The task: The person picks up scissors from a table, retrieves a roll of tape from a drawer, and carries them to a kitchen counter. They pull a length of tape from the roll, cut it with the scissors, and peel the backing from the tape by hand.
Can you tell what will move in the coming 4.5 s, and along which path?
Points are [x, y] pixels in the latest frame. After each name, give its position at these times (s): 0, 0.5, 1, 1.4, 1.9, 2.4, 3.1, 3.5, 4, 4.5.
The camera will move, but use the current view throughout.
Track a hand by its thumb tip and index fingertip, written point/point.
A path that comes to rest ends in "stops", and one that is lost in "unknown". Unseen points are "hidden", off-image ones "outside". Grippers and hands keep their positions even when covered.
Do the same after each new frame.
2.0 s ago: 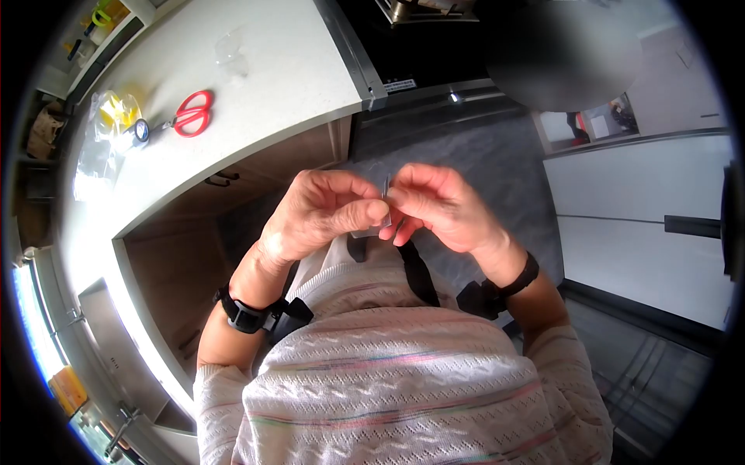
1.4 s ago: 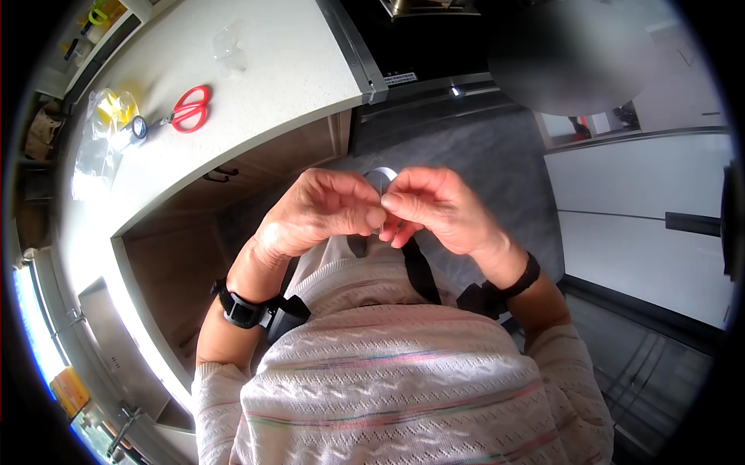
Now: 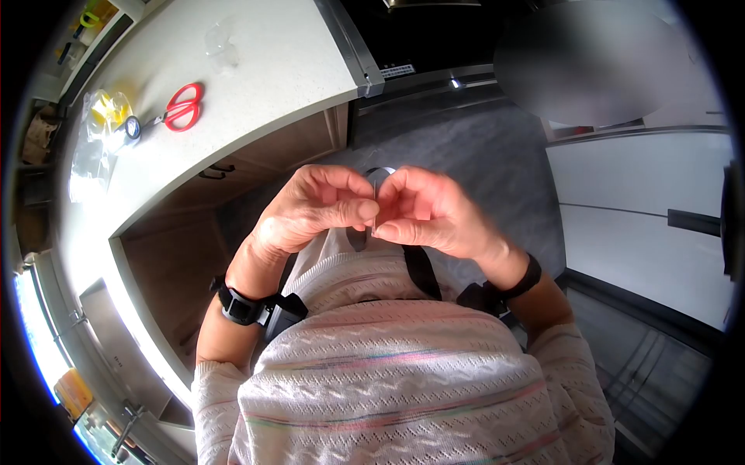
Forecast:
silver tape strip: [377, 181] [369, 165] [464, 224] [450, 230] [398, 149] outside outside outside outside [328, 21]
left hand: [369, 210]/[375, 198] [383, 221]/[386, 197] [359, 263]/[363, 250] [290, 252]/[287, 246] [191, 71]/[189, 72] outside outside outside outside outside
right hand: [385, 221]/[382, 205] [385, 223]/[397, 211] [596, 177]/[600, 174] [609, 221]/[605, 213] [557, 244]/[559, 221] [453, 184]/[455, 183] [398, 135]/[402, 140] [403, 133]/[406, 136] [408, 144]/[410, 147] [404, 140]/[407, 145]

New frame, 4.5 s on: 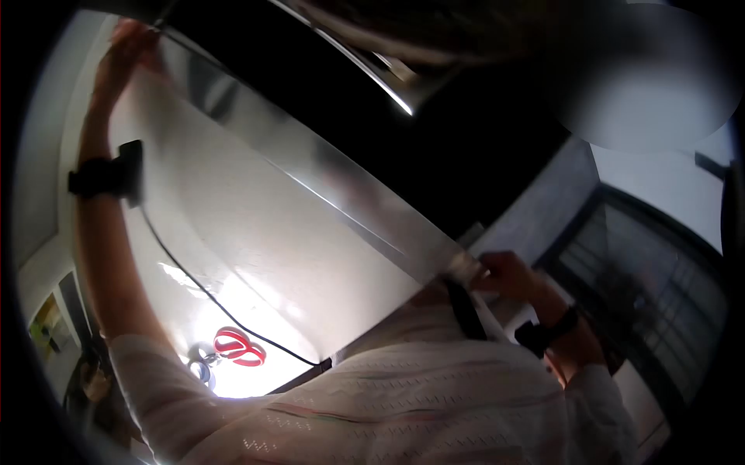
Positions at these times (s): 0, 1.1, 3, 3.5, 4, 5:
silver tape strip: [309, 165] [291, 223] [290, 172] [281, 148] [278, 140] [322, 202]
left hand: [138, 38]/[143, 26] [140, 53]/[133, 37] [168, 44]/[155, 21] [164, 45]/[144, 7] [162, 49]/[143, 1] [146, 54]/[135, 34]
right hand: [473, 280]/[474, 274] [431, 257]/[427, 253] [434, 253]/[428, 235] [438, 270]/[433, 247] [445, 252]/[431, 242] [445, 261]/[434, 251]

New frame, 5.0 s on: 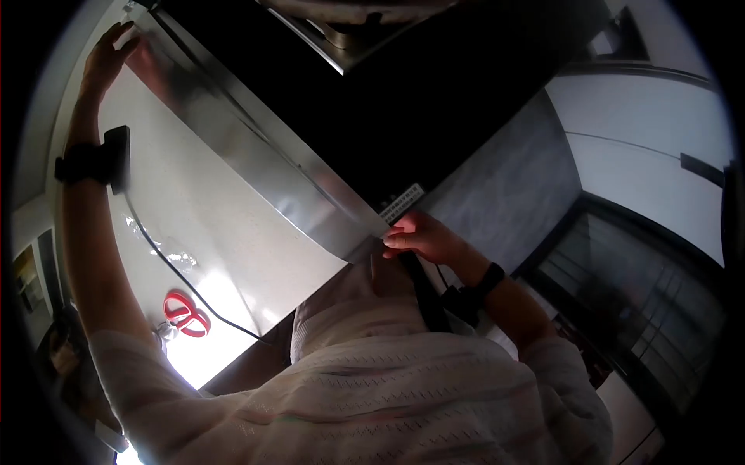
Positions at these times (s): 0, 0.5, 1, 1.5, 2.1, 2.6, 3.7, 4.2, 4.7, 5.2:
silver tape strip: [262, 163] [241, 208] [353, 334] [316, 408] [329, 410] [272, 348] [282, 199] [343, 324] [402, 407] [424, 411]
left hand: [137, 33]/[131, 17] [385, 304]/[400, 276] [422, 351]/[425, 345] [420, 413]/[418, 406] [413, 421]/[419, 413] [415, 400]/[421, 392] [162, 104]/[157, 115] [336, 327]/[338, 329] [391, 399]/[396, 386] [426, 412]/[417, 403]
right hand: [387, 234]/[377, 225] [390, 287]/[384, 278] [462, 343]/[457, 338] [430, 403]/[423, 397] [423, 408]/[417, 401] [422, 384]/[423, 378] [458, 271]/[454, 260] [464, 313]/[439, 286] [431, 409]/[423, 398] [449, 417]/[441, 407]

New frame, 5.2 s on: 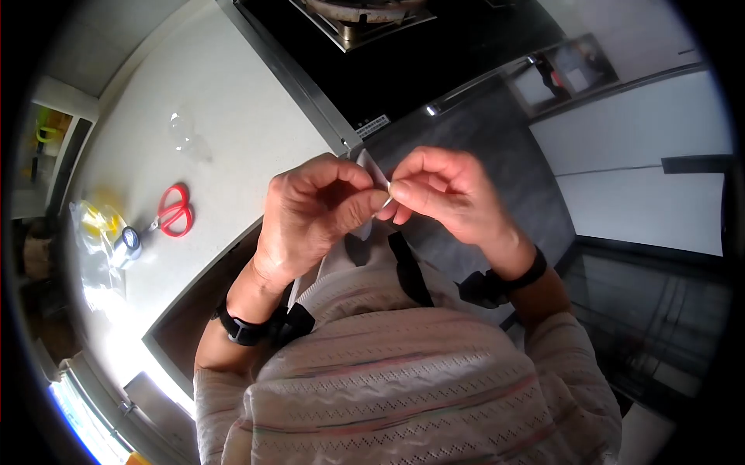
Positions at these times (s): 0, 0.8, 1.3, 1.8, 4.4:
left hand: [374, 192]/[365, 177] [360, 217]/[370, 197] [362, 216]/[374, 198] [365, 212]/[375, 196] [367, 223]/[370, 211]
right hand: [397, 186]/[390, 187] [384, 210]/[381, 208] [385, 208]/[382, 203] [383, 208]/[380, 202] [379, 198]/[373, 204]

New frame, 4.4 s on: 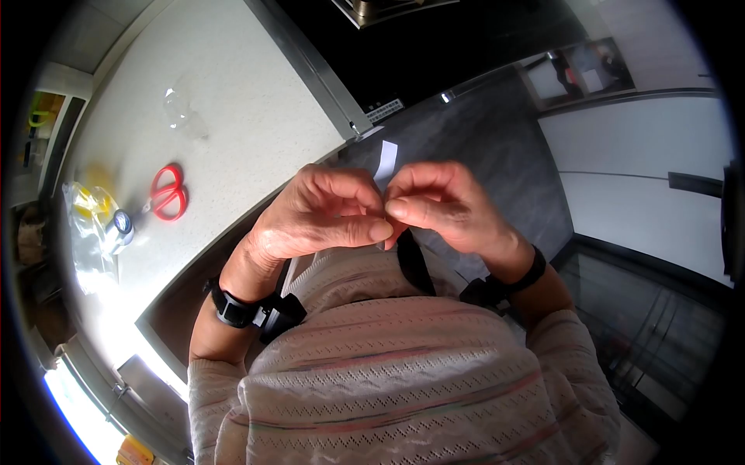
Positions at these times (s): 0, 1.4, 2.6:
silver tape strip: [384, 166] [372, 172] [369, 171]
left hand: [381, 230]/[385, 217] [367, 229]/[371, 206] [366, 229]/[373, 209]
right hand: [396, 203]/[387, 208] [388, 227]/[383, 219] [381, 225]/[381, 216]

